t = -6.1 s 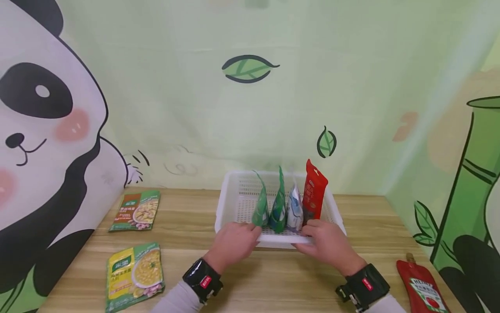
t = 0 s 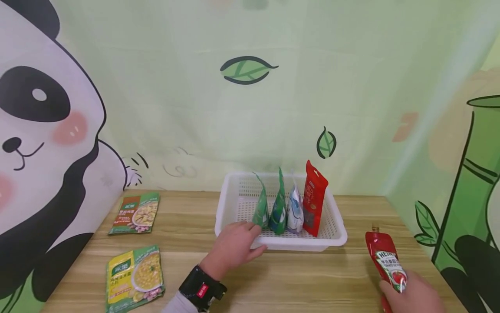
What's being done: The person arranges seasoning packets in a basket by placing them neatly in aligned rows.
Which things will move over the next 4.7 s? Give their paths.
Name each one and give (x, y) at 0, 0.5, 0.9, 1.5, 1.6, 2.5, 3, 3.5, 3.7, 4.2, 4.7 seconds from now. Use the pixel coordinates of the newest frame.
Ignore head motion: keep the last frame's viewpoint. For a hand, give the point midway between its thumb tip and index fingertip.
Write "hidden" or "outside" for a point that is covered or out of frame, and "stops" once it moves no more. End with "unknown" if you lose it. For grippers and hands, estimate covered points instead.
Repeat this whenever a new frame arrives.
red Heinz ketchup pouch: (388, 265) (354, 250) (325, 244) (307, 247) (304, 248) (287, 258) (277, 261) (272, 247) (273, 238) (274, 229) (267, 226)
left hand: (258, 235) (271, 236) (289, 240) (290, 223) (290, 221) (282, 222) (275, 223) (263, 206) (260, 206) (276, 216) (265, 218)
right hand: (374, 272) (345, 255) (320, 250) (302, 250) (299, 251) (282, 254) (264, 264) (260, 247) (259, 241) (257, 246) (255, 238)

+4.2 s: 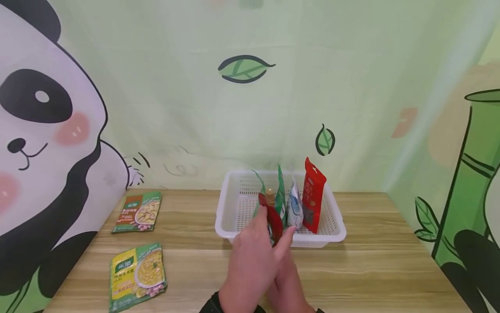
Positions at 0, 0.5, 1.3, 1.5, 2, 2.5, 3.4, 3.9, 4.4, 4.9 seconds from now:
red Heinz ketchup pouch: (273, 225) (265, 223) (249, 233) (247, 223) (245, 201) (248, 197) (247, 202) stops
left hand: (274, 212) (264, 214) (246, 202) (245, 192) (244, 173) (247, 173) (245, 181) (244, 183) (244, 184) (225, 181)
right hand: (257, 243) (254, 235) (288, 235) (294, 236) (296, 236) stops

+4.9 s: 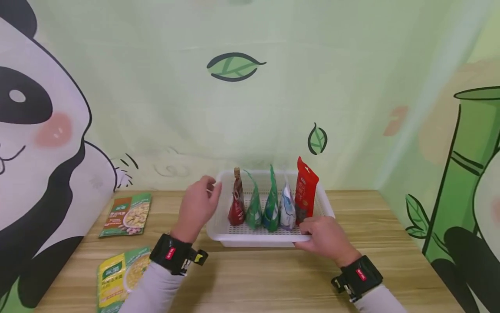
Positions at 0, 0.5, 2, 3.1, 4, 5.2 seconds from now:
green and orange mushroom soup packet: (127, 216) (127, 216) (127, 216) (130, 202) (201, 196) (261, 221)
left hand: (217, 182) (138, 206) (122, 220) (131, 204) (198, 201) (249, 224)
right hand: (292, 235) (291, 234) (290, 234) (289, 233) (289, 233) (269, 227)

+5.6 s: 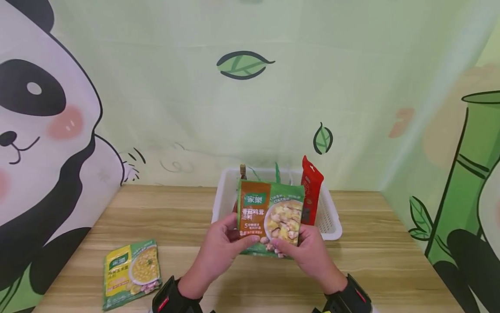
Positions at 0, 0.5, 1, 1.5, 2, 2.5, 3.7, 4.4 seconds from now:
green and orange mushroom soup packet: (270, 218) (272, 213) (270, 207) (261, 209) (258, 206) (254, 205) (239, 193) (230, 180)
left hand: (255, 220) (248, 208) (268, 213) (267, 211) (261, 217) (256, 215) (241, 206) (229, 180)
right hand: (268, 226) (269, 219) (262, 228) (256, 229) (251, 233) (256, 231) (295, 233) (295, 233)

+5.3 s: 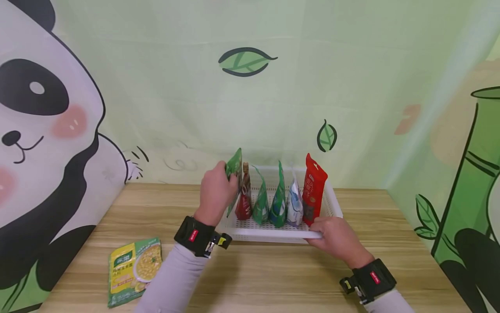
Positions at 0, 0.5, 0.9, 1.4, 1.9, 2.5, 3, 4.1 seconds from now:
green and orange mushroom soup packet: (234, 178) (237, 181) (237, 183) (236, 188) (236, 190) (237, 191) (235, 192) (228, 195)
left hand: (231, 173) (233, 174) (234, 178) (234, 182) (234, 185) (235, 187) (233, 191) (183, 220)

